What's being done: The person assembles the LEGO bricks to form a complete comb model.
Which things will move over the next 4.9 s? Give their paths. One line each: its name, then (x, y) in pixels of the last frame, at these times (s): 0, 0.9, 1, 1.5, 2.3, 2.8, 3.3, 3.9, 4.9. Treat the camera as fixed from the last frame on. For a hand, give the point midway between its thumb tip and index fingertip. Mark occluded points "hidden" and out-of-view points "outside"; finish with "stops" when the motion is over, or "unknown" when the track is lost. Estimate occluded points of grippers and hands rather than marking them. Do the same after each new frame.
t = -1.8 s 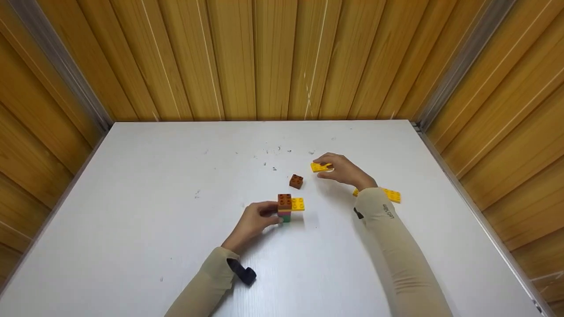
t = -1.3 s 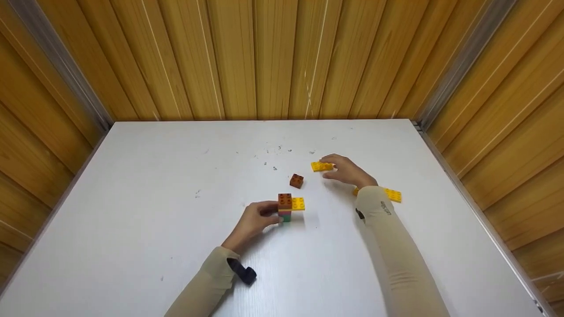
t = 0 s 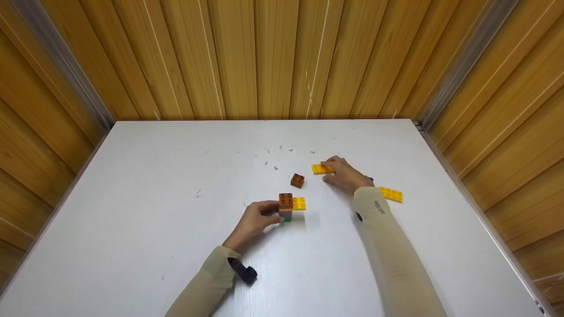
flat yellow LEGO plate: (323, 169) (321, 174) (321, 174) (319, 177) (314, 177) (309, 179) (301, 183) (297, 185) (294, 195)
right hand: (326, 173) (325, 178) (324, 178) (323, 179) (318, 181) (312, 184) (305, 188) (302, 191) (299, 200)

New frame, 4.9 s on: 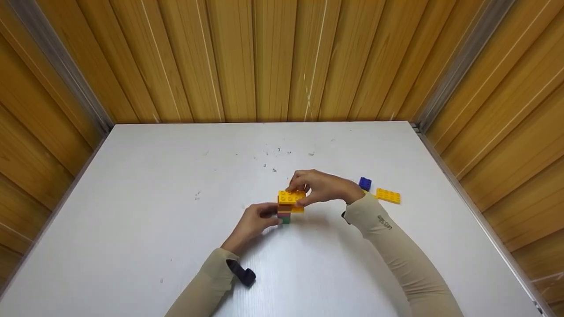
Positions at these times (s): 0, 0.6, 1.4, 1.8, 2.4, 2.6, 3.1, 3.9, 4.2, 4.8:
right hand: (297, 203) (296, 204) (297, 205) (296, 206) (297, 205) (297, 205) (296, 204) (306, 199) (309, 192) (307, 182)

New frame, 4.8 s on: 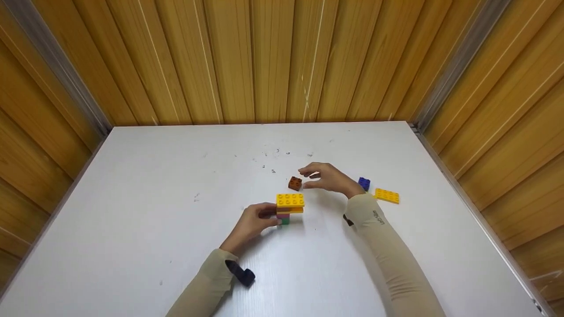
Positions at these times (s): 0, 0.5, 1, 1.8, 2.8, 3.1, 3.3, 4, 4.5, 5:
brown square LEGO brick: (295, 183) (295, 183) (295, 183) (297, 180) (301, 176) (300, 175) (299, 174) (295, 175) (289, 184) (286, 191)
right hand: (306, 182) (303, 182) (300, 185) (303, 183) (307, 179) (306, 178) (304, 177) (300, 179) (295, 189) (292, 196)

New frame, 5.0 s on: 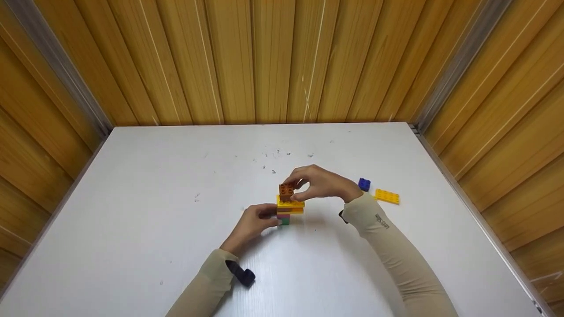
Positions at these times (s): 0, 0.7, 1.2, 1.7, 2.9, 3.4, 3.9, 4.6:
right hand: (292, 197) (290, 200) (291, 199) (292, 200) (291, 201) (295, 197) (312, 191) (344, 189)

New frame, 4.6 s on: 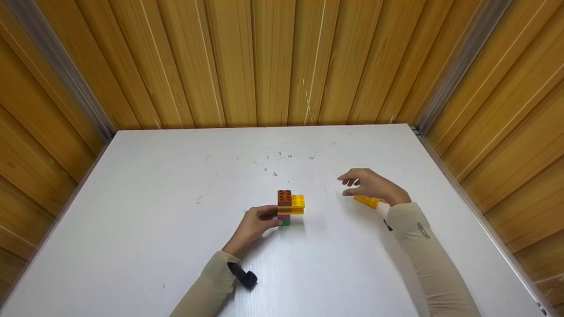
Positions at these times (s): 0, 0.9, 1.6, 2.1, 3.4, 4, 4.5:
flat yellow LEGO plate: (367, 201) (365, 199) (362, 200) (354, 199) (322, 186) (308, 185) (301, 185)
right hand: (345, 191) (368, 198) (364, 203) (357, 202) (324, 191) (309, 190) (302, 190)

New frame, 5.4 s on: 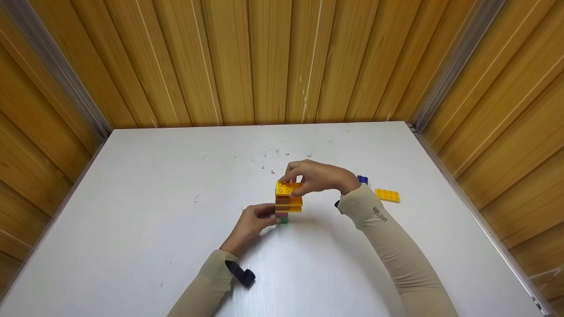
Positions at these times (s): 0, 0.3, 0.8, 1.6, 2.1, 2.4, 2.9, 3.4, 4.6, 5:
right hand: (290, 193) (289, 194) (290, 195) (290, 197) (290, 196) (290, 196) (291, 194) (305, 184) (348, 176) (358, 181)

